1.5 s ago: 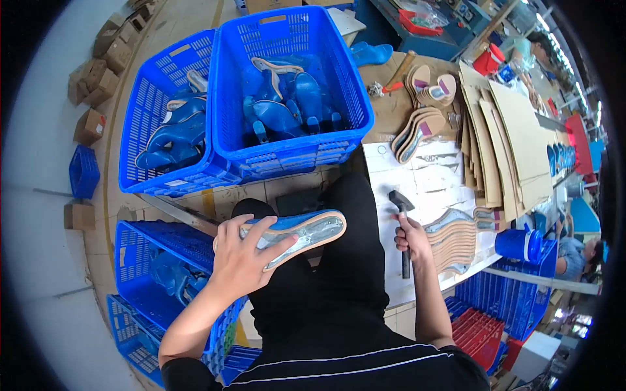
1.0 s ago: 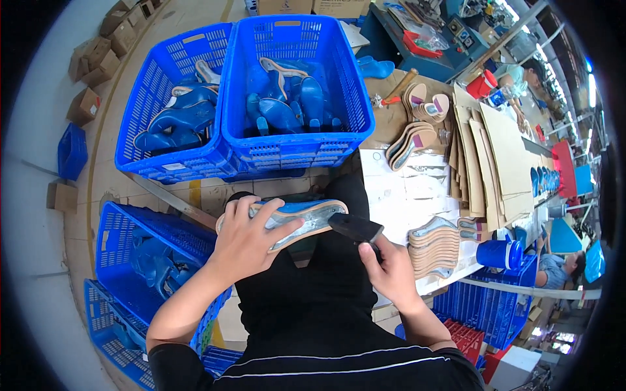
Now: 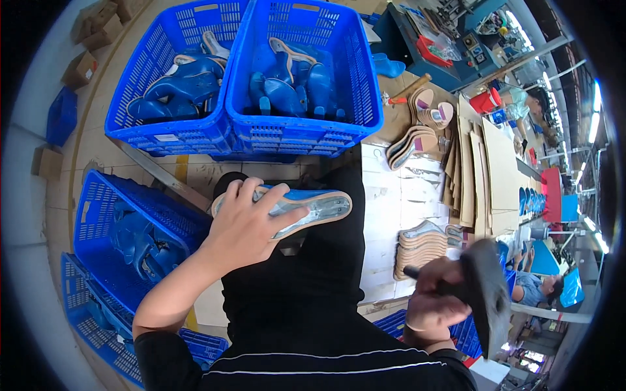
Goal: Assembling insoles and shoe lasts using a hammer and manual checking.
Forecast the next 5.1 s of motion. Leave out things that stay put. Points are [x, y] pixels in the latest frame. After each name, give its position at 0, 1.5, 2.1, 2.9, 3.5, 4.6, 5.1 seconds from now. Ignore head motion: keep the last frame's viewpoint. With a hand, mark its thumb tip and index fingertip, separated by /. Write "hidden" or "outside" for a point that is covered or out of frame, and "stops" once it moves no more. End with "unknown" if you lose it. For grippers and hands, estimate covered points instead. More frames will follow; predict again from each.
black hammer: [469, 291] [392, 239] [379, 212] [380, 220] stops
blue shoe last with insole: [286, 209] [294, 209] [284, 213] [275, 208] [306, 75] stops
left hand: [277, 230]/[306, 214] [269, 226]/[287, 186] [236, 219]/[238, 185] [232, 163]/[244, 145] [188, 214]/[171, 206] [162, 219]/[149, 236] [162, 212]/[146, 225]
right hand: [435, 283]/[424, 273] [383, 243]/[388, 244] [364, 217]/[380, 199] [304, 282]/[308, 218] [302, 84]/[307, 72] [262, 138]/[268, 104] [261, 140]/[268, 104]

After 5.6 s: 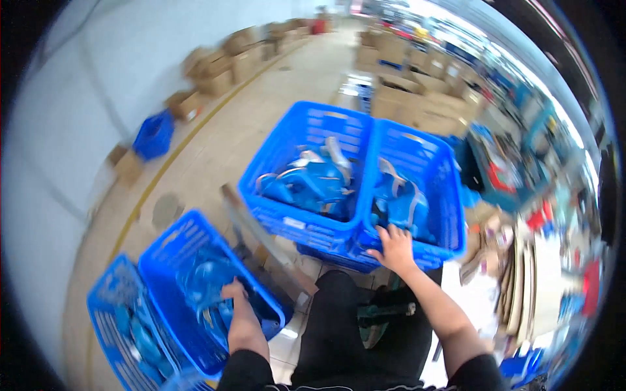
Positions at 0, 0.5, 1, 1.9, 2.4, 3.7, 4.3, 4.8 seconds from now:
blue shoe last: hidden hidden [295, 319] [374, 304] [399, 301] [408, 300] stops
tan insole with grey underside: hidden hidden hidden [475, 336] [484, 300] [407, 309] [404, 308] [402, 308]
left hand: [233, 275]/[228, 288] [233, 298]/[230, 294] [314, 329]/[312, 321] [379, 293]/[383, 293] [360, 310]/[365, 273] [385, 313]/[395, 296] [382, 325]/[400, 304] [382, 325]/[399, 304]
right hand: [369, 252]/[378, 228] [367, 256]/[377, 232] [390, 257]/[392, 239] [457, 342]/[462, 335] [499, 331]/[499, 324] [425, 323]/[430, 298] [429, 315]/[424, 296] [432, 308]/[423, 297]

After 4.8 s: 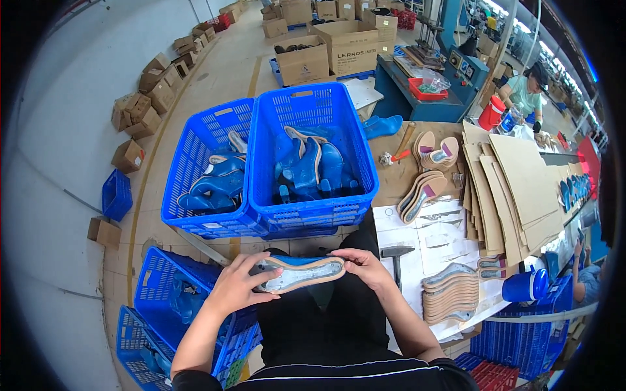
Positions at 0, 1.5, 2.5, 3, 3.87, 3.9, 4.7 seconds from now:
right hand: [343, 264]/[332, 254] [345, 263]/[336, 249] [344, 271]/[336, 253] [345, 262]/[335, 255] [349, 268]/[339, 254] [355, 264]/[348, 252] [398, 266]/[399, 258]

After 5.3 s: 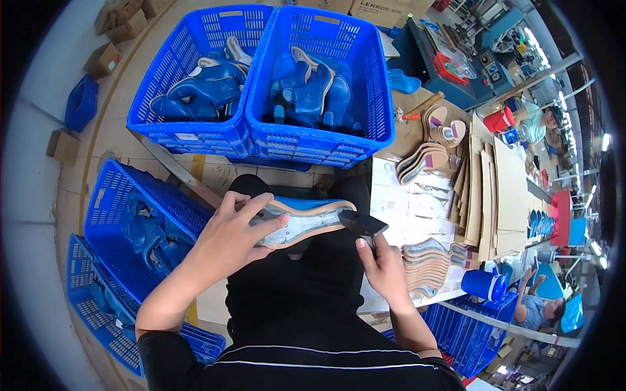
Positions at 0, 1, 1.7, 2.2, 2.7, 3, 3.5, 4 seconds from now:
black hammer: [366, 231] [387, 236] [388, 212] [362, 217] [362, 213] [359, 213] stops
blue shoe last: [298, 211] [301, 210] [302, 207] [302, 213] [320, 207] [326, 209] [320, 206] [320, 205]
tan insole with grey underside: [300, 224] [304, 220] [304, 217] [309, 222] [326, 213] [328, 214] [323, 210] [322, 210]
left hand: [263, 250]/[284, 224] [286, 239]/[285, 217] [276, 234]/[285, 216] [282, 239]/[279, 219] [276, 239]/[278, 211] [269, 243]/[273, 214] [267, 232]/[261, 204] [265, 236]/[263, 205]
right hand: [359, 242]/[364, 242] [372, 239]/[372, 249] [372, 210]/[377, 215] [348, 207]/[347, 210] [348, 204]/[348, 209] [344, 207]/[344, 210] stops

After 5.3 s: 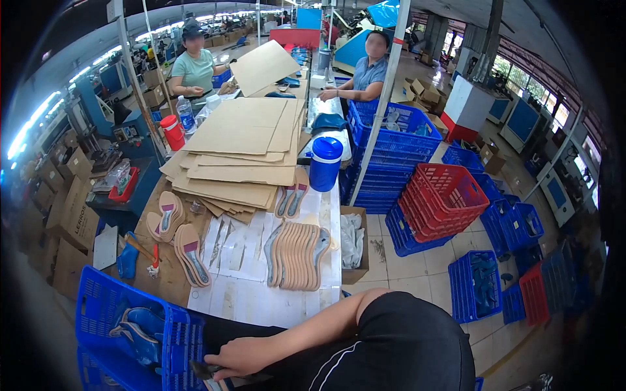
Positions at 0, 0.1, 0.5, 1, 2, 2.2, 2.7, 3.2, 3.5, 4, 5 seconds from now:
black hammer: [220, 373] [217, 385] [187, 352] [237, 335] [238, 303] [241, 301] stops
blue shoe last: hidden hidden outside outside outside outside [220, 388] [219, 387] [218, 386] [218, 383] hidden
tan insole with grey underside: [215, 385] outside outside outside outside outside outside outside [213, 390] [213, 388] hidden
tan insole with purple patch: [284, 199] [284, 199] [284, 199] [284, 199] [284, 199] [284, 199] [284, 199] [290, 205] [305, 217] [313, 198] [300, 211]
tan insole with purple patch: [297, 195] [297, 195] [297, 195] [297, 195] [297, 195] [297, 195] [297, 195] [301, 196] [313, 213] [346, 202] [316, 208]
right hand: [217, 378]/[217, 365] [218, 390]/[215, 375] [196, 379]/[193, 364] [238, 347]/[246, 338] [239, 307]/[238, 301] [256, 316]/[243, 306] [291, 200]/[309, 200] [290, 207]/[286, 209] [310, 236]/[297, 238] [304, 229]/[303, 242] [303, 216]/[306, 216]

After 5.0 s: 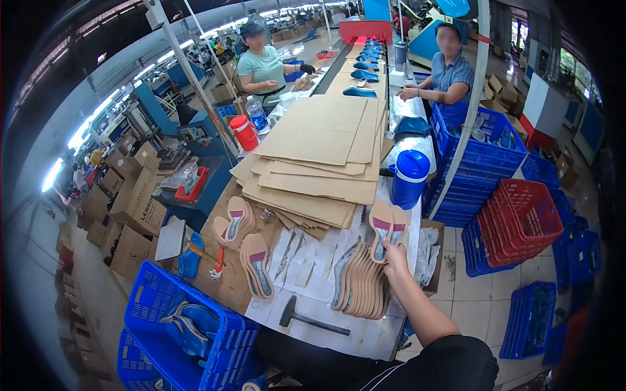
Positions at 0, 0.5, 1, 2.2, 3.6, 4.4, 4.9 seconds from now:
tan insole with purple patch: [380, 231] [367, 215] [365, 217] [367, 213] [334, 112] [382, 216] [380, 210]
tan insole with purple patch: [397, 229] [380, 208] [379, 211] [382, 206] [382, 206] hidden hidden
right hand: [383, 236]/[385, 236] [370, 217]/[369, 218] [370, 221]/[379, 221] [369, 216]/[379, 217] [347, 159]/[353, 133] [377, 235]/[389, 221] [376, 224]/[383, 214]

